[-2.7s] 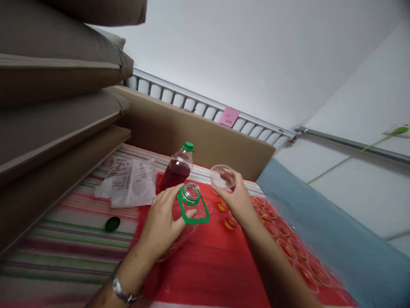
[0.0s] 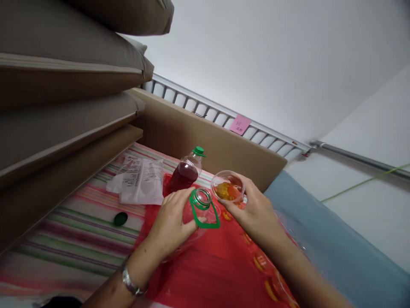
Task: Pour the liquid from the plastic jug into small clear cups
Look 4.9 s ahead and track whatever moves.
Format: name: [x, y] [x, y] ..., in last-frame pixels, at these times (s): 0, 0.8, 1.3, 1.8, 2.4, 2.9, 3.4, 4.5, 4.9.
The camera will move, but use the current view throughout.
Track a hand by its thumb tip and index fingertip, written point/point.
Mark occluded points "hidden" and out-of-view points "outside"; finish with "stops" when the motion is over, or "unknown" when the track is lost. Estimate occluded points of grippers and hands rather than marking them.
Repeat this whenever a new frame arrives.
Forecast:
clear plastic jug with green handle: [192, 219] [193, 219] [193, 219] [194, 219] [194, 218] [197, 217] [199, 215] [192, 217] [192, 217]
small clear plastic cup: [227, 188] [225, 184] [221, 182] [209, 184] [235, 202] [223, 205] [223, 205] hidden hidden
small clear plastic cup: [235, 210] [235, 210] [235, 210] [235, 210] [235, 210] [235, 210] [233, 210] [235, 185] [226, 184]
right hand: [222, 195]/[226, 175] [229, 191]/[225, 168] [229, 190]/[223, 165] [224, 190]/[213, 168] [224, 201]/[230, 197] [231, 217]/[235, 215] [226, 208]/[235, 209] [224, 193]/[232, 175] [219, 192]/[222, 172]

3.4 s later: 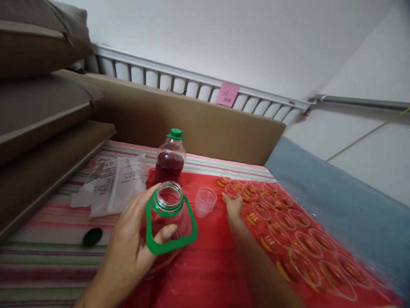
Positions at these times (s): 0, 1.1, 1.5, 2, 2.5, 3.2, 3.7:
clear plastic jug with green handle: [167, 227] [156, 233] [157, 232] [157, 233] [157, 233] [158, 233] [161, 231]
small clear plastic cup: [232, 192] [212, 172] [195, 176] [197, 174] [197, 169] [186, 169] [220, 166]
left hand: [171, 223]/[163, 188] [163, 221]/[159, 189] [167, 223]/[158, 189] stops
right hand: [224, 192]/[234, 191] [194, 190]/[208, 158] [185, 191]/[187, 157] [197, 187]/[188, 157] [205, 178]/[192, 149] [197, 173]/[179, 147] [207, 173]/[217, 157]

